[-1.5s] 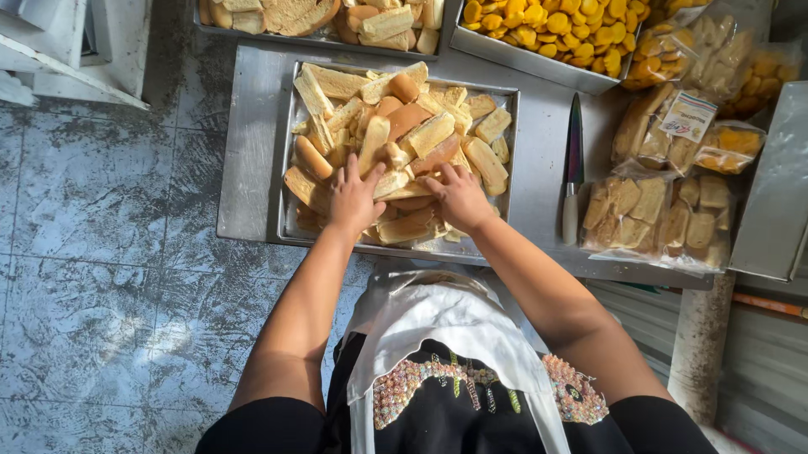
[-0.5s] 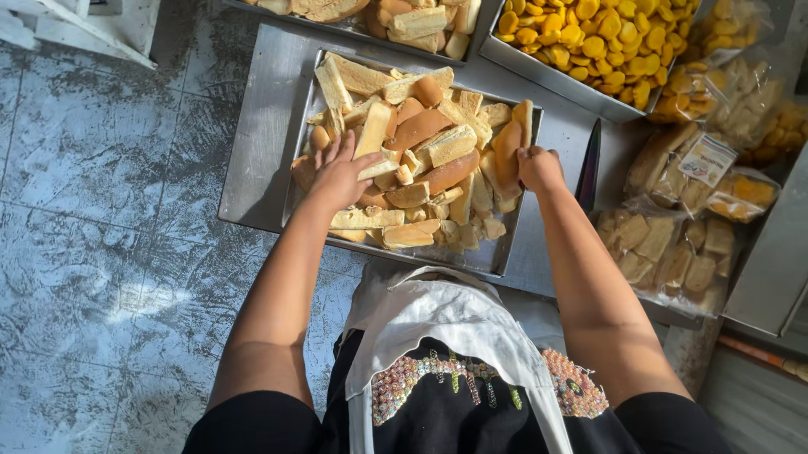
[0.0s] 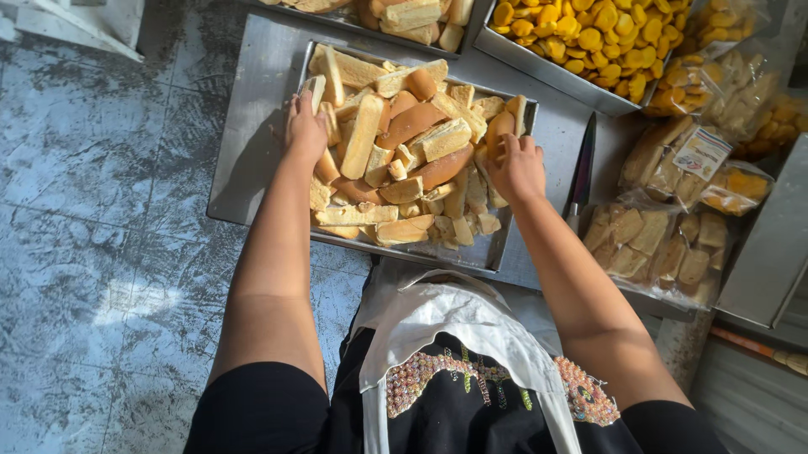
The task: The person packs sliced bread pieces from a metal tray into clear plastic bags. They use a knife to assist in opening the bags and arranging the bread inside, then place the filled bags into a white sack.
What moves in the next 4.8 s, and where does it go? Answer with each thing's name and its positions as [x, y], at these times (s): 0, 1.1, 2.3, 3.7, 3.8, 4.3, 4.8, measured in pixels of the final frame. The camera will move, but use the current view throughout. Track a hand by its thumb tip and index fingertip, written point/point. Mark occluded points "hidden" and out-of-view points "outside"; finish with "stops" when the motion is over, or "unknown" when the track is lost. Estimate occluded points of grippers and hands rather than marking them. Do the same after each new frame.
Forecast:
iridescent kitchen knife: [582, 180] [582, 180] [582, 180] [582, 180] [582, 180] [618, 133] [643, 200]
clear bag of bread slices: [627, 243] [627, 243] [627, 243] [627, 243] [627, 243] [627, 243] [681, 148]
pale narrow bread slice: [312, 95] [345, 97] stops
left hand: [323, 112]/[306, 87] [359, 145]/[337, 109] [405, 194]/[410, 169] [370, 191]/[369, 169] [403, 190]/[406, 168] [513, 170]/[527, 152] [595, 119]/[585, 114]
right hand: [486, 162]/[504, 136] [517, 215]/[514, 204] [484, 172]/[485, 135] [451, 250]/[452, 232] [452, 248]/[454, 227] [546, 209]/[558, 179] [573, 271]/[577, 250]

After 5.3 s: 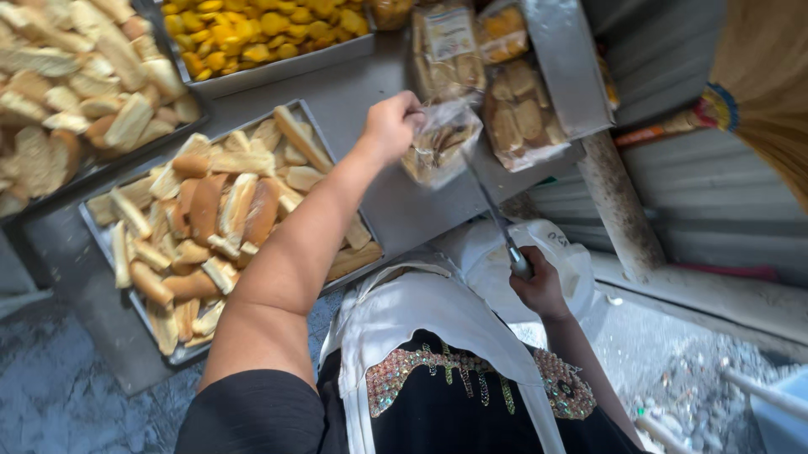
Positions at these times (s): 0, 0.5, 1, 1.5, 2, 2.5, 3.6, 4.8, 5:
iridescent kitchen knife: [496, 214] [489, 211] [468, 213] [432, 174] [392, 220] stops
clear bag of bread slices: [441, 143] [441, 136] [413, 142] [389, 162] [325, 184] [312, 194] [296, 240] [272, 236] [266, 239]
left hand: [417, 121]/[416, 118] [432, 133]/[434, 125] [409, 133]/[406, 131] [423, 177]/[425, 175] [307, 185]/[305, 176] [285, 155]/[286, 174] [202, 232]/[212, 218] [209, 254]/[232, 241] [234, 264]/[224, 251]
right hand: [513, 275]/[513, 256] [502, 264]/[509, 256] [497, 256]/[509, 237] [490, 200]/[497, 184] [467, 204]/[474, 176] [313, 202]/[325, 195] [327, 146]/[315, 162] [301, 208]/[296, 202] [286, 215]/[276, 208]

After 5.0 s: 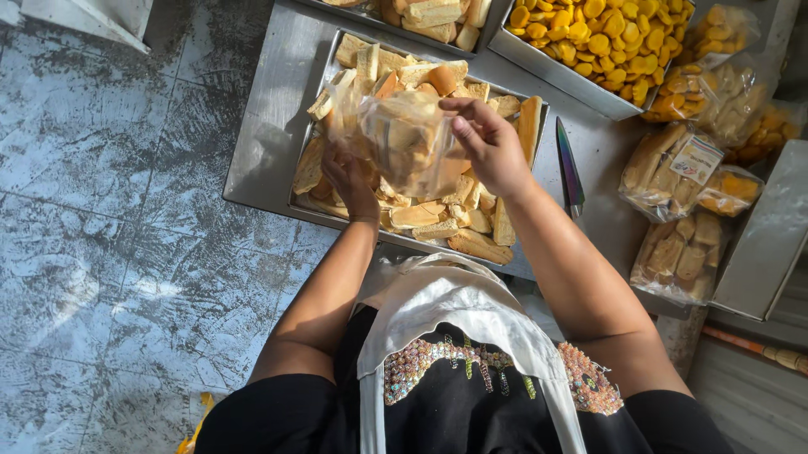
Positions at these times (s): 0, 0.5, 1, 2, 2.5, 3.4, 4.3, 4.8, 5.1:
clear bag of bread slices: [407, 139] [438, 152] [515, 130] [607, 167] [683, 286] hidden hidden hidden hidden
white sack: [562, 300] [562, 300] [562, 300] [562, 300] [562, 300] [640, 297] [697, 269] stops
thick crusty bread slice: hidden hidden hidden [470, 98] [470, 98] [470, 98] [457, 110] [419, 130] [377, 132]
left hand: [349, 153]/[335, 141] [381, 153]/[354, 135] [469, 178]/[431, 129] [467, 147]/[428, 103] [552, 225]/[553, 209] [549, 303]/[538, 302] [417, 136]/[428, 103] [396, 163]/[393, 153] [371, 160]/[358, 153]
right hand: [455, 119]/[445, 110] [504, 124]/[496, 134] [625, 120]/[614, 136] [711, 200]/[680, 184] [782, 318]/[768, 304] [549, 299]/[563, 286] [521, 169]/[535, 144] [492, 147]/[510, 123] [492, 144]/[508, 130]

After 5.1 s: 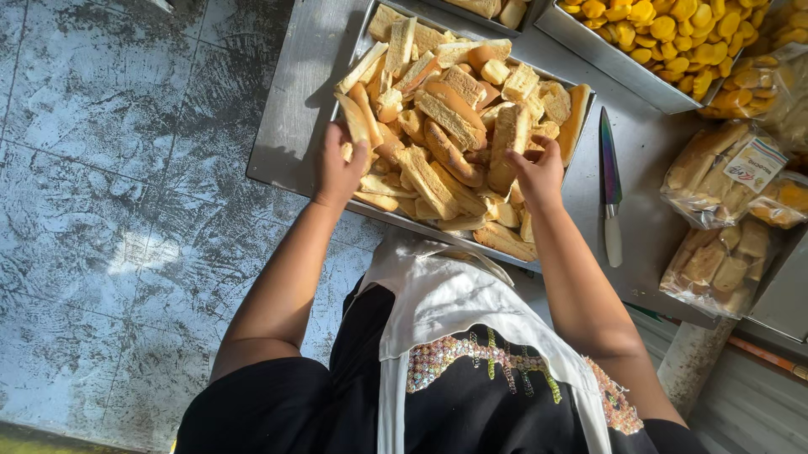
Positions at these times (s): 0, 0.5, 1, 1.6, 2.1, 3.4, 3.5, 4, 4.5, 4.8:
iridescent kitchen knife: [610, 184] [610, 184] [610, 184] [610, 184] [610, 184] [697, 236] [709, 229] [732, 197] [737, 152] [743, 173]
labelled clear bag of long bread slices: [722, 173] [722, 173] [722, 173] [721, 144] [620, 219] [677, 135] [693, 111] [657, 114] [678, 147] [674, 191]
long golden bread slice: [508, 149] [530, 201] [611, 205] stops
thick crusty bread slice: [355, 124] [360, 148] [423, 187] [613, 224] stops
left hand: [364, 145]/[352, 133] [384, 167]/[353, 158] [393, 196]/[357, 180] [458, 168]/[428, 152] [611, 238]/[639, 189] [670, 130]/[665, 127] [678, 137]/[677, 134] [663, 118]/[655, 118] [678, 171]/[672, 169] [670, 181]/[659, 179]
right hand: [507, 152]/[529, 140] [515, 216]/[545, 207] [545, 225]/[555, 219] [683, 191]/[681, 194] [640, 183]/[628, 188] [657, 280]/[666, 280] [664, 278]/[676, 277] [695, 250]/[708, 249] [690, 217]/[711, 209] [708, 228]/[727, 230]

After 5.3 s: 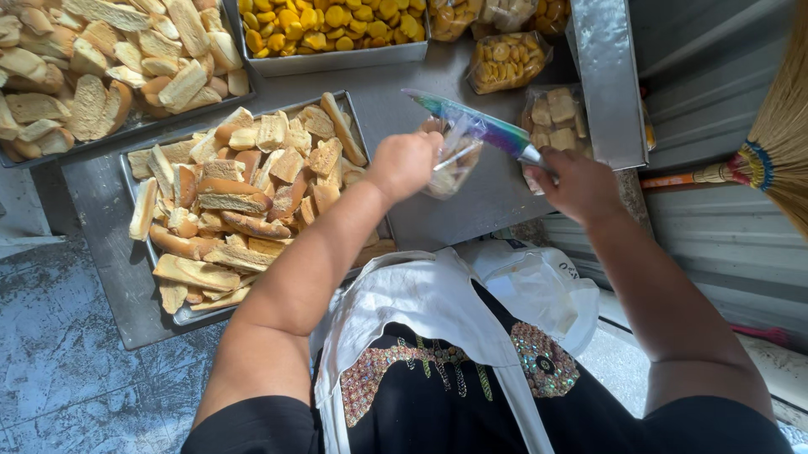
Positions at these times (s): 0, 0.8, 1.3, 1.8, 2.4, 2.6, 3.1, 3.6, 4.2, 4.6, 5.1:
iridescent kitchen knife: [492, 131] [504, 116] [506, 162] stops
labelled clear bag of long bread slices: [452, 158] [424, 167] [424, 141] [366, 112] [323, 102] [334, 101] [313, 151] [314, 165] [365, 145] [425, 143] [531, 163]
left hand: [432, 153]/[430, 154] [416, 154]/[408, 152] [422, 159]/[416, 156] [323, 85]/[330, 97] [183, 44]/[208, 39] [169, 59]/[205, 77] [235, 167]/[243, 161] [261, 175]/[253, 162] [303, 200]/[264, 177] [285, 200]/[250, 178] [263, 196]/[231, 174]
right hand: [535, 175]/[547, 158] [541, 176]/[551, 171] [430, 167]/[441, 145] [383, 181]/[390, 176] [428, 95]/[383, 95] [391, 104]/[325, 122] [357, 135]/[354, 110] [336, 168]/[347, 143] [405, 158]/[415, 143] [449, 167]/[466, 161] [572, 204]/[549, 185]

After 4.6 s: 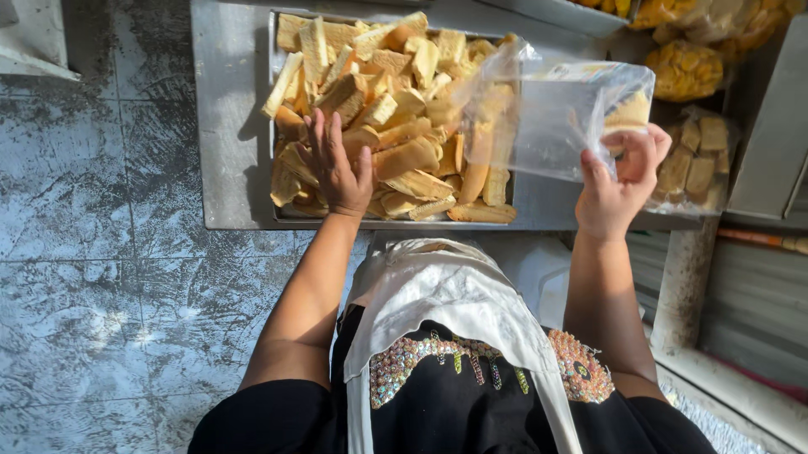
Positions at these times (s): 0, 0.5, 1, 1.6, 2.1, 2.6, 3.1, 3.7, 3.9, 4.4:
labelled clear bag of long bread slices: [562, 116] [641, 160] [748, 281] hidden hidden hidden hidden hidden hidden hidden
white sack: [537, 275] [537, 275] [537, 275] [597, 245] [630, 249] [637, 301] [637, 301] [637, 301] [637, 301] hidden
left hand: [366, 149]/[335, 115] [352, 139]/[321, 106] [567, 216]/[558, 195] [550, 253]/[533, 250] [585, 276]/[577, 266] [585, 307]/[580, 295] [705, 342]/[714, 333] [502, 147]/[499, 128] [390, 191]/[370, 126] [401, 180]/[373, 121]
right hand: [583, 149]/[607, 145] [680, 211]/[650, 187] [794, 323]/[795, 313] [580, 269]/[593, 242] [609, 238]/[625, 213] [649, 278]/[660, 265] [637, 304]/[643, 295] [615, 265]/[619, 260] [590, 238]/[592, 225] [461, 159]/[445, 134]

